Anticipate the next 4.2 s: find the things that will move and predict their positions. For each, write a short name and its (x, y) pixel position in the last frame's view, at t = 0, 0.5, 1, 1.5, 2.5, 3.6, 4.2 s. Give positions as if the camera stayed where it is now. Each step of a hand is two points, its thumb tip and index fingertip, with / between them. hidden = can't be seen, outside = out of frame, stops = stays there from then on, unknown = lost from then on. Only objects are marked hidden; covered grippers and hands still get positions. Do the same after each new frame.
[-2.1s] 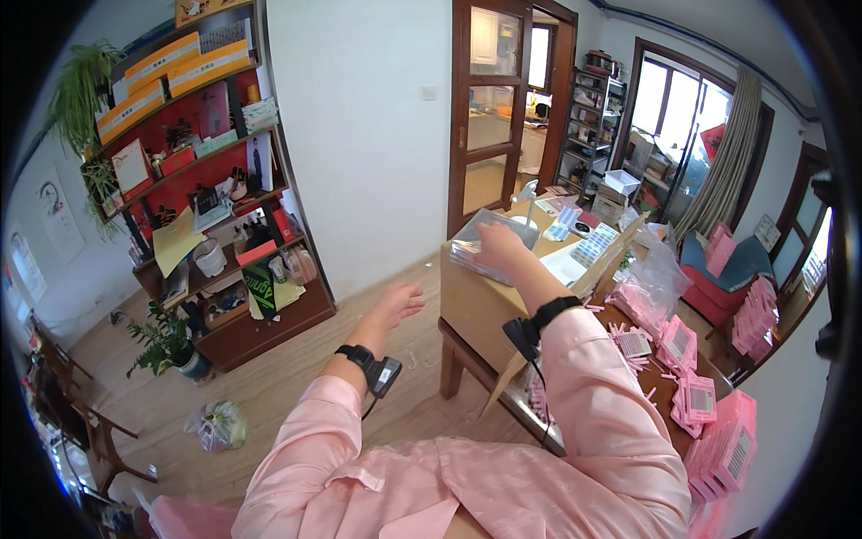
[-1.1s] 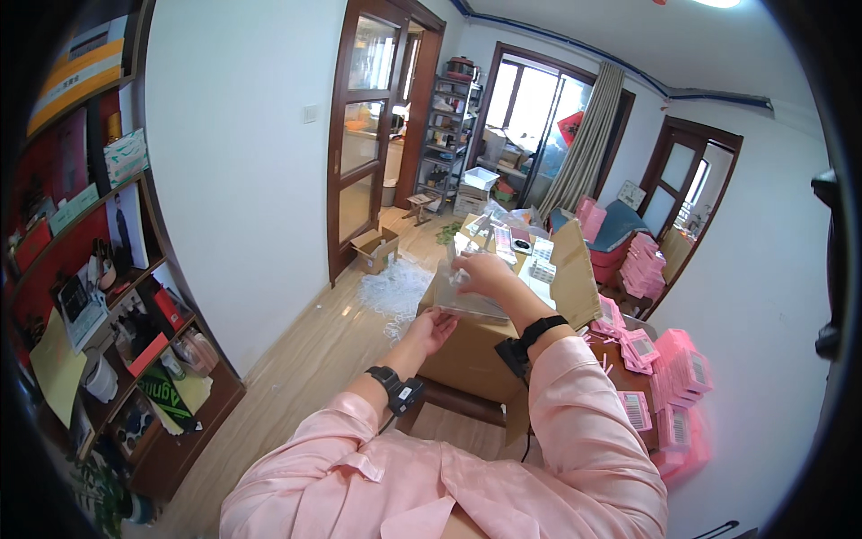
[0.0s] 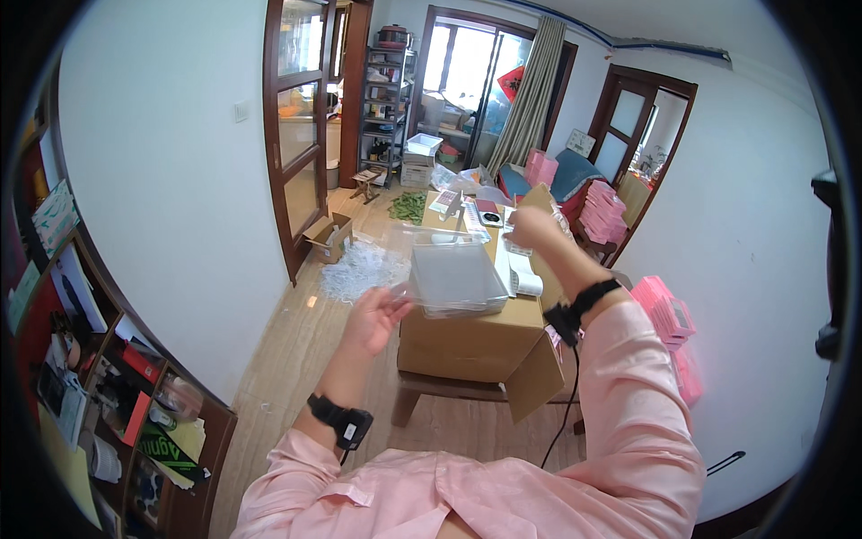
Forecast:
red and white smartphone: (489, 213) (489, 213) (486, 211) (486, 207) (476, 180) (498, 197) (476, 180)
clear plastic lid: (448, 267) (460, 276) stops
left hand: (383, 289)/(387, 290) (433, 294)/(418, 304) (429, 258)/(411, 261) (431, 248)/(418, 253) (432, 199)/(443, 212) (353, 266)/(362, 266) (391, 183)/(402, 195)
right hand: (506, 237)/(514, 229) (491, 220)/(501, 213) (474, 228)/(491, 225) (479, 215)/(488, 217) (478, 191)/(489, 190) (489, 202)/(502, 203) (494, 193)/(494, 176)

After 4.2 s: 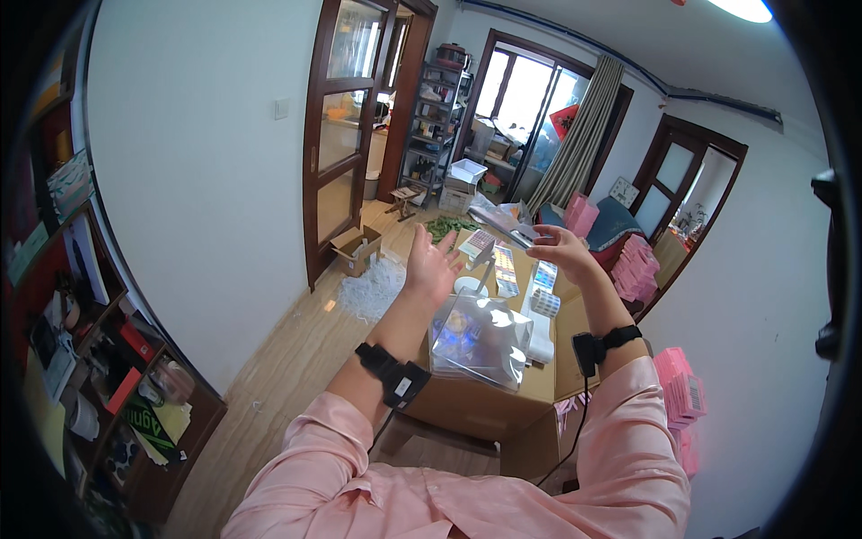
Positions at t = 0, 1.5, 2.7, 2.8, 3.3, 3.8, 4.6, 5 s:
red and white smartphone: (513, 232) (501, 286) stops
clear plastic lid: (480, 341) (480, 341) (646, 421) (674, 444) (641, 493) (639, 470) (617, 416) (567, 403)
left hand: (418, 224)/(429, 235) (411, 340)/(414, 348) (545, 427)/(540, 420) (583, 444)/(578, 431) (643, 472)/(644, 457) (640, 442)/(642, 432) (604, 390)/(612, 386) (557, 383)/(551, 376)
right hand: (530, 252)/(533, 229) (505, 306)/(520, 301) (650, 459)/(647, 454) (672, 470)/(669, 469) (644, 475)/(640, 470) (636, 445)/(634, 443) (610, 395)/(608, 396) (624, 373)/(622, 373)

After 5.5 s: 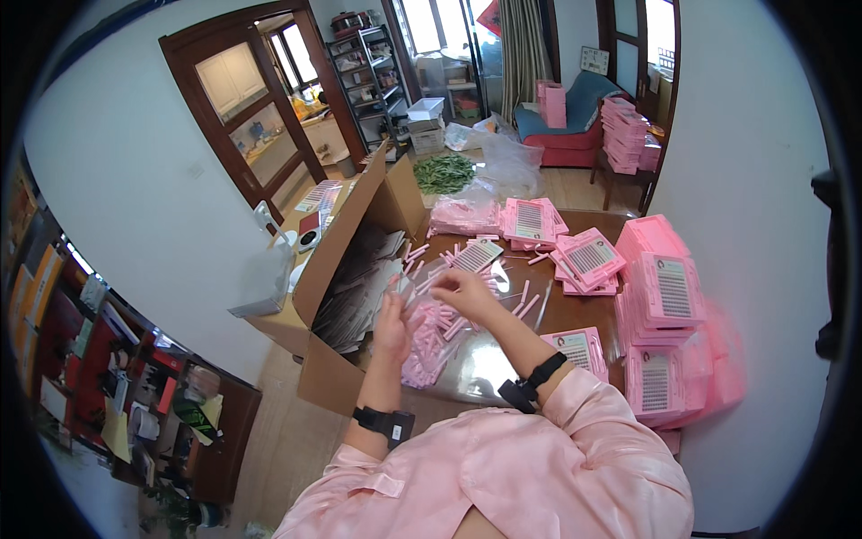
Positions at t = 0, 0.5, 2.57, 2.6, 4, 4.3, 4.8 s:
clear plastic lid: (428, 310) (457, 330) (416, 308) (417, 309) (437, 317) (580, 303) (573, 364)
clear plastic lid: hidden hidden hidden hidden hidden (465, 334) (484, 361)
left hand: (392, 290)/(397, 275) (427, 285)/(462, 275) (367, 316)/(368, 301) (370, 314)/(370, 297) (397, 310)/(393, 299) (446, 297)/(429, 278) (547, 370)/(543, 369)
right hand: (434, 293)/(435, 287) (453, 304)/(452, 304) (474, 273)/(473, 269) (463, 277)/(462, 273) (469, 307)/(468, 305) (610, 328)/(608, 330) (601, 390)/(601, 391)

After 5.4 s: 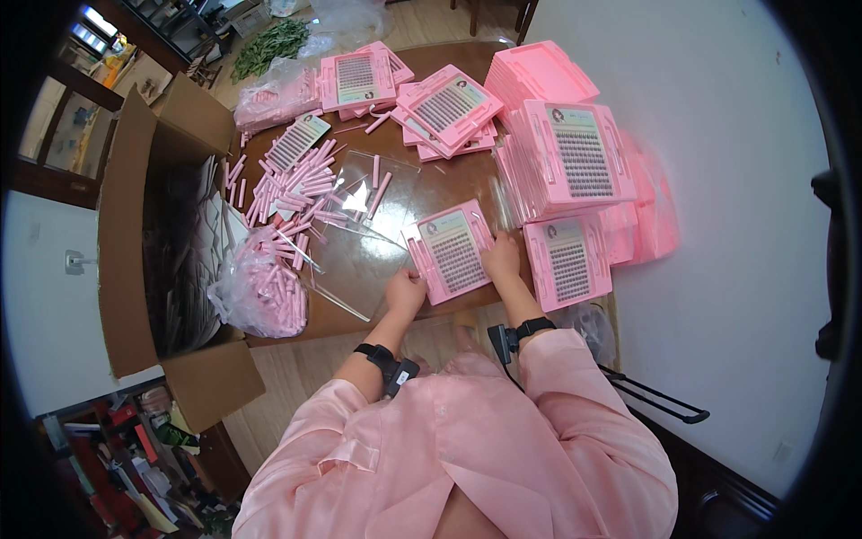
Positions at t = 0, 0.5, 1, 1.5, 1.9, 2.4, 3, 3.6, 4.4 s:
pink eyelash tray: (454, 252) (492, 290) (568, 264) stops
pink eyelash tray: (448, 105) (448, 105) (448, 105) (443, 106) (439, 210) (466, 263) (437, 254) stops
clear plastic lid: (454, 252) (492, 290) (568, 264) stops
small pink tube: hidden hidden hidden hidden hidden (375, 122) (375, 119) (422, 201) (472, 235)
left hand: (421, 277)/(415, 280) (454, 252)/(460, 250) (485, 212)/(478, 209) (418, 130)/(420, 137) (422, 245)/(430, 251) (386, 299)/(369, 265) (317, 285)/(314, 272) (351, 137)/(353, 136) (362, 120)/(357, 121)
right hand: (485, 249)/(498, 234) (527, 302)/(533, 285) (601, 271)/(605, 263) (591, 287)/(590, 280) (468, 248)/(470, 237) (497, 278)/(509, 254) (373, 131)/(381, 127) (437, 223)/(438, 215) (488, 234)/(488, 225)

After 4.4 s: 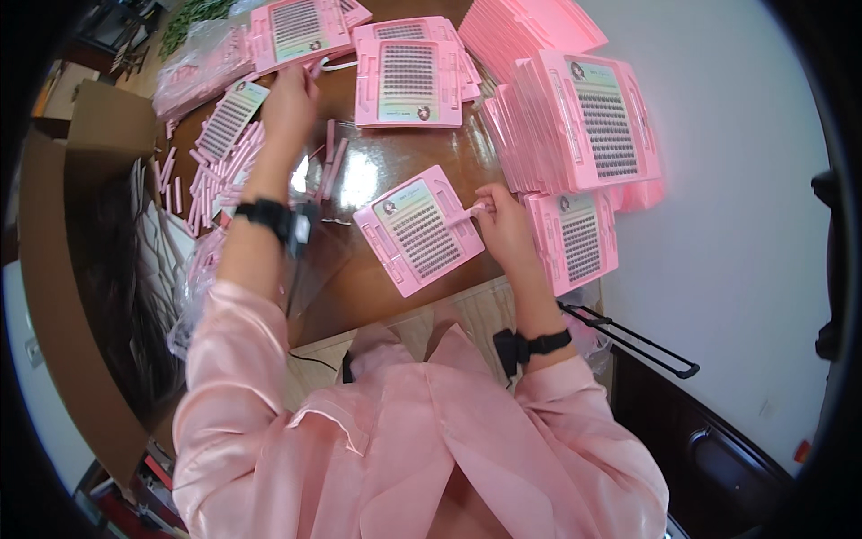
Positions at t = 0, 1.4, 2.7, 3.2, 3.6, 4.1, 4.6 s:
small pink tube: (467, 214) (445, 202) hidden hidden hidden hidden hidden
pink tweezers: hidden (231, 219) (205, 198) (430, 203) (442, 204) stops
left hand: (309, 80)/(303, 80) (287, 281)/(284, 280) (199, 229)/(192, 229) (402, 236)/(399, 238) (279, 281)/(262, 293) (287, 277)/(284, 285) (291, 281)/(292, 282)
right hand: (481, 206)/(481, 195) (439, 210)/(448, 206) (344, 222)/(353, 214) (431, 219)/(426, 221) (458, 210)/(463, 207) (453, 204)/(458, 200) (448, 208)/(457, 207)

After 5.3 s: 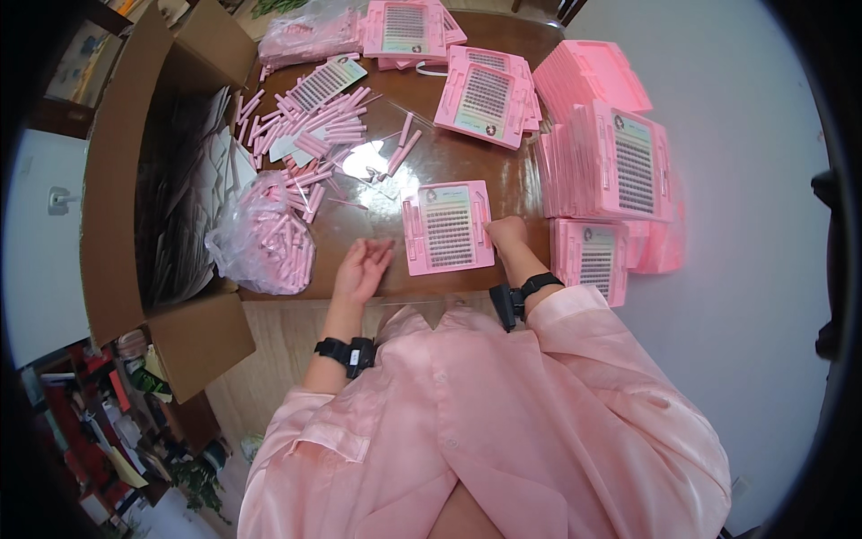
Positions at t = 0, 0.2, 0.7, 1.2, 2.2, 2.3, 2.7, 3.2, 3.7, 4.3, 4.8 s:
pink eyelash tray: (448, 228) (448, 228) (448, 228) (455, 215) (480, 251) (515, 263) (595, 267) stops
pink eyelash tray: (483, 102) (483, 102) (483, 102) (483, 102) (483, 102) (483, 102) (483, 102) (483, 102) (474, 127) (466, 237) (470, 238)
clear plastic lid: (401, 252) (437, 236) (442, 234) (455, 215) (479, 251) (514, 263) (595, 267) stops
pink tweezers: (478, 221) (478, 221) (478, 221) (487, 210) (507, 245) (543, 257) (618, 261) hidden hidden hidden hidden
left hand: (360, 243)/(364, 242) (386, 230)/(391, 231) (409, 247)/(397, 253) (424, 228)/(408, 242) (440, 258)/(434, 260) (469, 261)/(469, 260) (548, 258)/(530, 253) (374, 214)/(373, 219) (355, 187)/(362, 192) (343, 222)/(338, 222) (387, 234)/(381, 229)
right hand: (484, 226)/(496, 228) (490, 225)/(498, 227) (492, 225)/(501, 218) (493, 210)/(499, 197) (511, 261)/(521, 252) (547, 276)/(556, 268) (625, 272)/(629, 272) (487, 185)/(487, 186) (511, 150)/(506, 141) (452, 191)/(454, 185) (441, 246)/(446, 252)

